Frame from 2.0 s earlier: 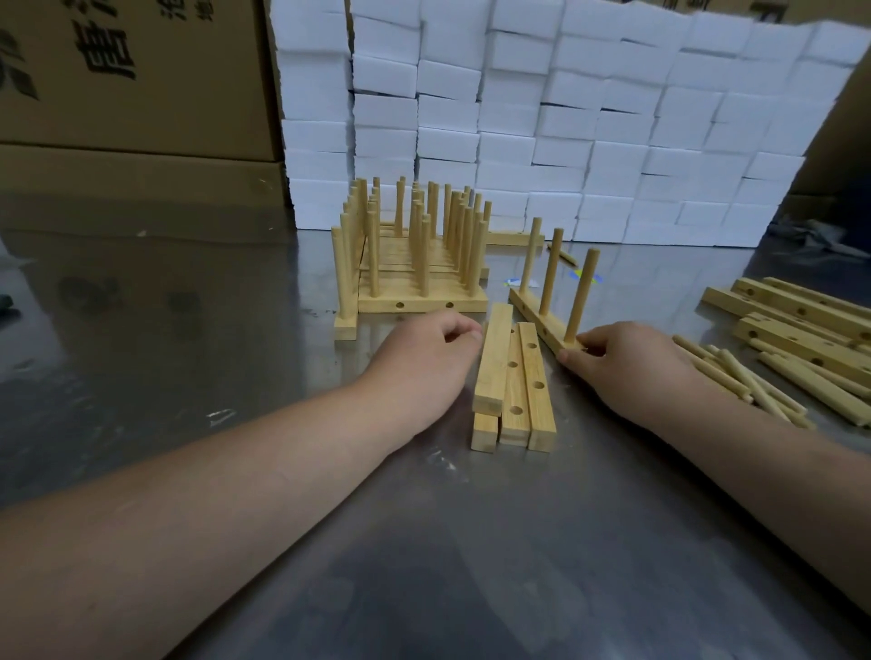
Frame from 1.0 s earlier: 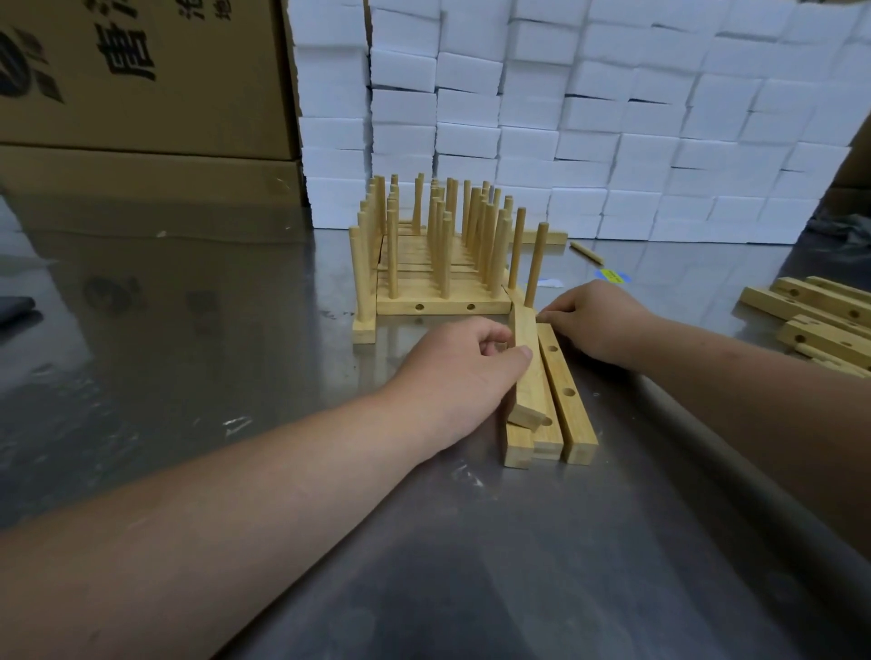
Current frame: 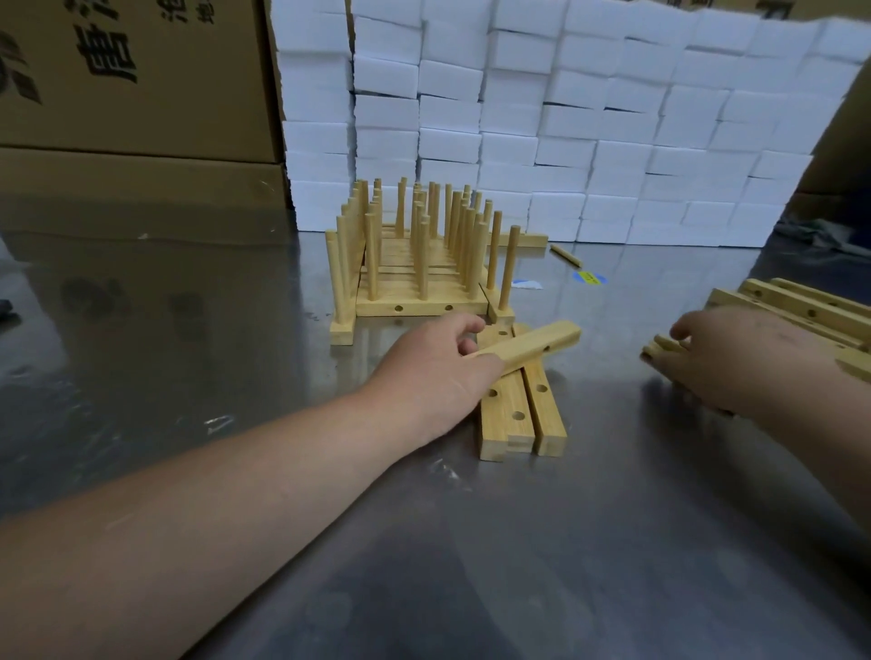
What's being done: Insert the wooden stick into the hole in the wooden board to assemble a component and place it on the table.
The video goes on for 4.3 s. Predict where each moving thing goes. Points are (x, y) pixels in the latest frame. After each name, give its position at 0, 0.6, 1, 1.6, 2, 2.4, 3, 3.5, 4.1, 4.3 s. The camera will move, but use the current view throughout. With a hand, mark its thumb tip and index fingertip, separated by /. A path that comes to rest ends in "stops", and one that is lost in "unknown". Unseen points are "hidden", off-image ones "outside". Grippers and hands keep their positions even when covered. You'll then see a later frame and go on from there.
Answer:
wooden bar with drilled holes: (521, 350) (550, 358) (512, 316) (522, 299) (504, 314) (502, 347) (483, 336) (457, 319) (461, 344) (470, 345)
round wooden stick: hidden (628, 359) (638, 287) (561, 311) (543, 329) (575, 297) (582, 316) (565, 331) (565, 325) (575, 314)
left hand: (494, 346)/(496, 311) (520, 368)/(528, 327) (448, 301)/(473, 289) (493, 349)/(524, 325) (487, 295)/(523, 325) (503, 358)/(536, 307) (498, 334)/(519, 286) (469, 286)/(500, 315) (487, 301)/(498, 313) (472, 300)/(511, 308)
right hand: (656, 339)/(675, 340) (638, 345)/(641, 359) (644, 283)/(628, 292) (541, 310)/(525, 309) (553, 336)/(506, 319) (579, 291)/(573, 294) (582, 309)/(568, 321) (561, 326)/(547, 338) (560, 316)/(551, 327) (571, 302)/(561, 315)

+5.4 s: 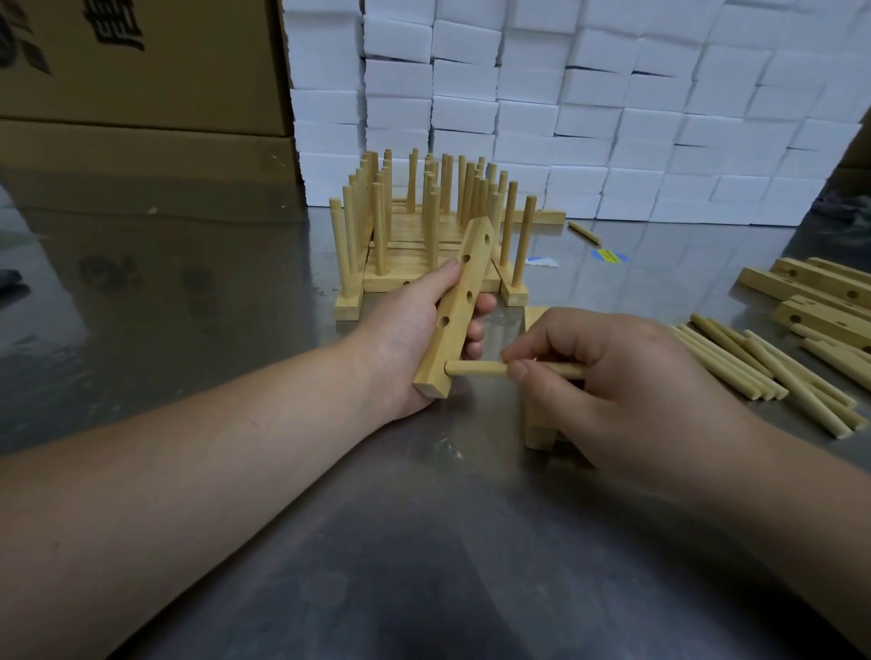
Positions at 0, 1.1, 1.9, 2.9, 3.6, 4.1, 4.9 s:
wooden bar with drilled holes: (457, 306) (466, 283) (480, 257) (515, 217) (466, 233) (471, 239) (476, 259)
round wooden stick: (516, 369) (524, 353) (502, 345) (529, 322) (535, 316) (538, 321) (546, 339)
round wooden stick: hidden hidden hidden hidden hidden (659, 333) (604, 270)
left hand: (459, 259)/(492, 281) (456, 279)/(493, 289) (456, 246)/(486, 250) (472, 255)/(510, 296) (445, 241)/(475, 270) (450, 247)/(475, 260) (451, 267)/(479, 302)
right hand: (505, 371)/(507, 392) (498, 356)/(450, 323) (498, 345)/(454, 303) (534, 320)/(526, 360) (667, 328)/(673, 336) (668, 336)/(672, 344) (609, 259)/(583, 258)

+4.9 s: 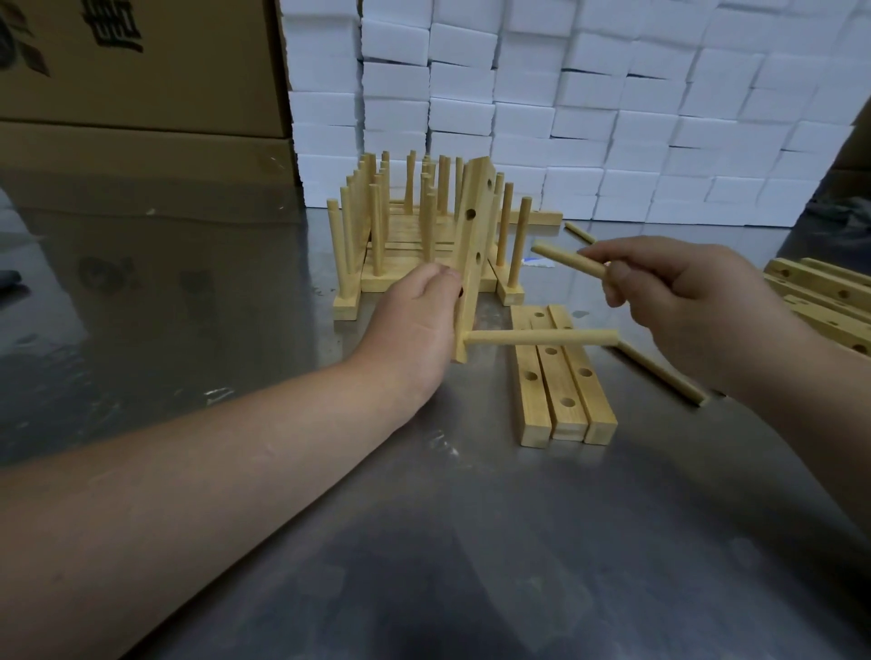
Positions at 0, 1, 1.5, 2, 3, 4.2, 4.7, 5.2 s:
wooden bar with drilled holes: (471, 259) (505, 273) (503, 273) (502, 273) (480, 271) (500, 288) (502, 294) (505, 295)
round wooden stick: (540, 337) (551, 384) (539, 396) (543, 391) (528, 364) (530, 395) (530, 397) (530, 403)
round wooden stick: (596, 269) (570, 301) (556, 307) (556, 306) (556, 295) (579, 325) (581, 330) (587, 335)
round wooden stick: hidden hidden hidden hidden (629, 357) (613, 252) (617, 253) (648, 232)
left hand: (447, 267)/(474, 302) (487, 273)/(518, 232) (487, 275)/(513, 231) (493, 278)/(514, 234) (476, 264)/(467, 214) (500, 288)/(523, 238) (505, 296)/(531, 247) (509, 299)/(534, 247)
right hand: (602, 259)/(576, 258) (559, 306)/(545, 317) (555, 294)/(541, 342) (554, 285)/(532, 330) (638, 374)/(669, 391) (621, 237)/(601, 280) (620, 243)/(605, 275) (647, 217)/(655, 230)

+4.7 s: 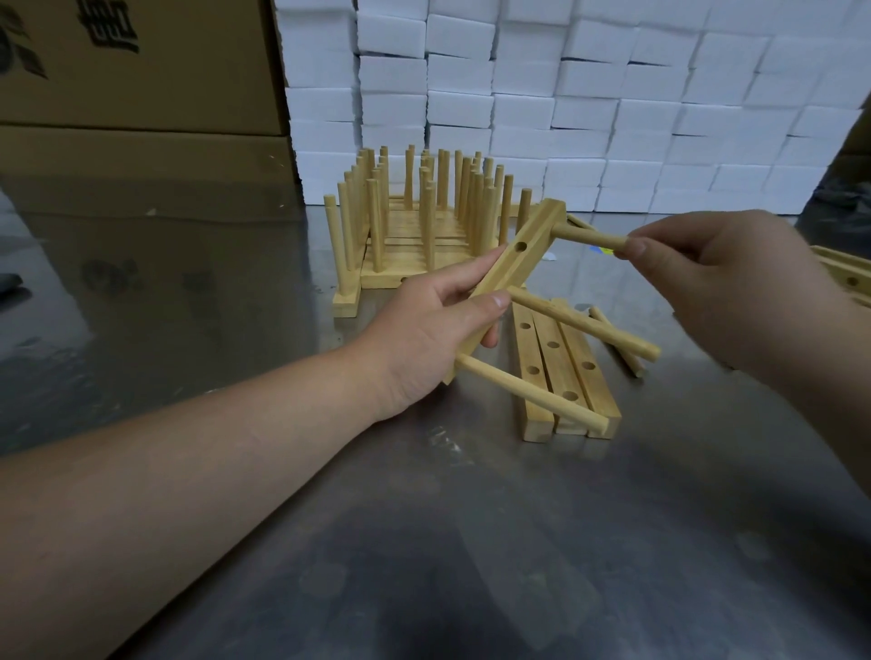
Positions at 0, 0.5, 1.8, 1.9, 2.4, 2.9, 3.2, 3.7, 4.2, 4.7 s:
wooden bar with drilled holes: (502, 287) (506, 289) (511, 293) (512, 293) (513, 292) (521, 290) (516, 300) (517, 303) (495, 318) (516, 294)
round wooden stick: (532, 392) (532, 397) (530, 405) (530, 406) (536, 416) (547, 420) (541, 426) (543, 417) (434, 268) (454, 207)
round wooden stick: (584, 323) (589, 328) (590, 337) (590, 338) (588, 346) (603, 345) (593, 356) (596, 353) (538, 254) (552, 218)
round wooden stick: (619, 244) (650, 221) (619, 263) (618, 263) (607, 258) (610, 252) (601, 263) (633, 283) (618, 230) (637, 222)
left hand: (505, 290)/(531, 239) (510, 293)/(534, 239) (513, 297)/(534, 248) (513, 298)/(534, 248) (521, 308)/(537, 230) (525, 308)/(549, 232) (525, 320)/(551, 238) (519, 312)/(546, 254) (488, 304)/(513, 321) (420, 254)/(476, 279)
right hand: (622, 233)/(608, 266) (649, 206)/(657, 219) (608, 245)/(594, 230) (606, 247)/(591, 236) (606, 257)/(611, 291) (605, 252)/(593, 243) (606, 242)/(584, 281) (620, 224)/(586, 274) (570, 302)/(556, 238) (580, 306)/(573, 282)

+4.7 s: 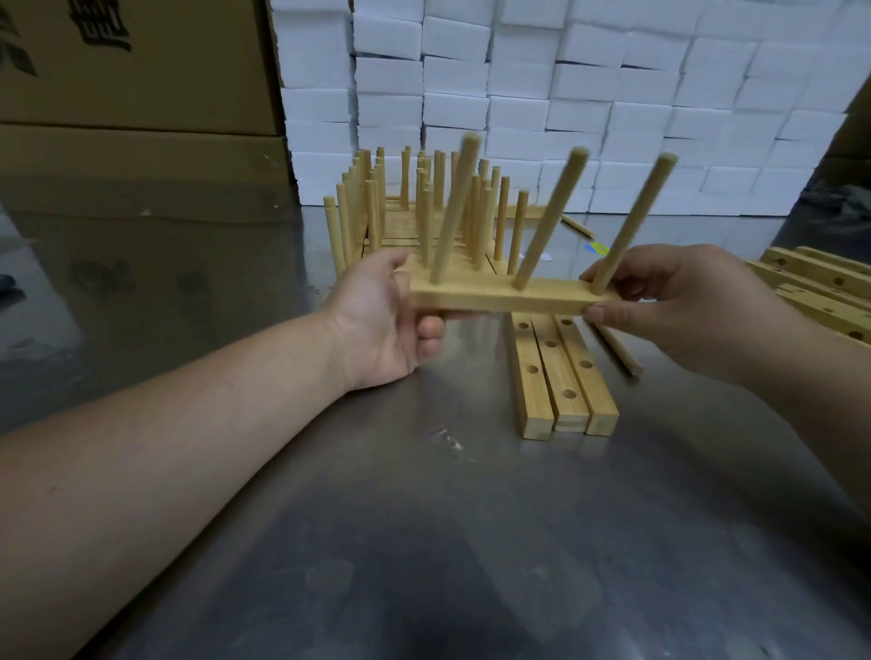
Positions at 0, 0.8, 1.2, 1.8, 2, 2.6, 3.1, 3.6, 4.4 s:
wooden bar with drilled holes: (514, 294) (444, 288) (421, 286) (423, 292) (418, 291) (418, 285) (411, 282) (412, 279) (418, 280)
wooden bar with drilled holes: (529, 367) (529, 367) (529, 367) (529, 367) (529, 367) (537, 390) (539, 394) (539, 394) (503, 333)
round wooden stick: (453, 208) (382, 247) (371, 232) (372, 235) (372, 237) (373, 232) stops
round wooden stick: (550, 219) (438, 232) (427, 230) (428, 240) (427, 237) (428, 233) stops
round wooden stick: (633, 223) (504, 221) (485, 226) (487, 233) (486, 227) stops
left hand: (419, 255)/(475, 280) (547, 395)/(506, 390) (552, 401)/(555, 375) (550, 404)/(557, 376) (555, 406)/(567, 376) (557, 414)/(586, 368) (562, 421)/(583, 377) (560, 421)/(577, 376) (532, 324)/(536, 321)
right hand: (577, 306)/(571, 282) (502, 285)/(518, 290) (480, 286)/(507, 293) (499, 259)/(511, 277) (445, 292)/(441, 305) (440, 291)/(424, 294) (430, 287)/(415, 300) (421, 297)/(415, 306) (648, 303)/(662, 292)

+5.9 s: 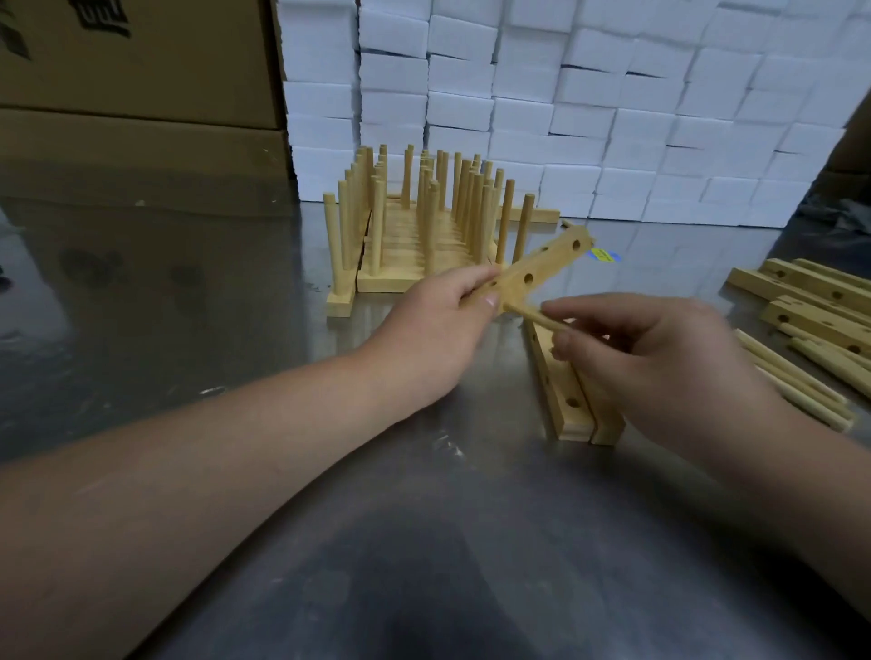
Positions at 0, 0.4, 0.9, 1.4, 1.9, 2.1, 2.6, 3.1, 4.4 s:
wooden bar with drilled holes: (531, 272) (506, 266) (499, 280) (508, 272) (517, 222) (499, 230) (469, 249) (486, 263) (507, 279)
round wooden stick: (558, 327) (547, 339) (545, 357) (525, 357) (519, 337) (546, 341) (528, 328) (533, 348) (539, 369)
round wooden stick: hidden hidden hidden hidden hidden hidden (614, 349) (623, 289) (572, 304)
left hand: (490, 282)/(508, 258) (494, 303)/(514, 294) (492, 271)/(529, 302) (498, 270)/(529, 304) (490, 251)/(527, 281) (478, 253)/(519, 279) (452, 255)/(492, 286) (468, 268)/(497, 299) (485, 280)/(520, 254)
right hand: (547, 335)/(537, 318) (540, 345)/(503, 321) (530, 362)/(499, 339) (524, 361)/(472, 314) (512, 332)/(499, 374) (528, 275)/(521, 339) (611, 339)/(640, 362) (635, 276)/(633, 283) (588, 304)/(570, 315)

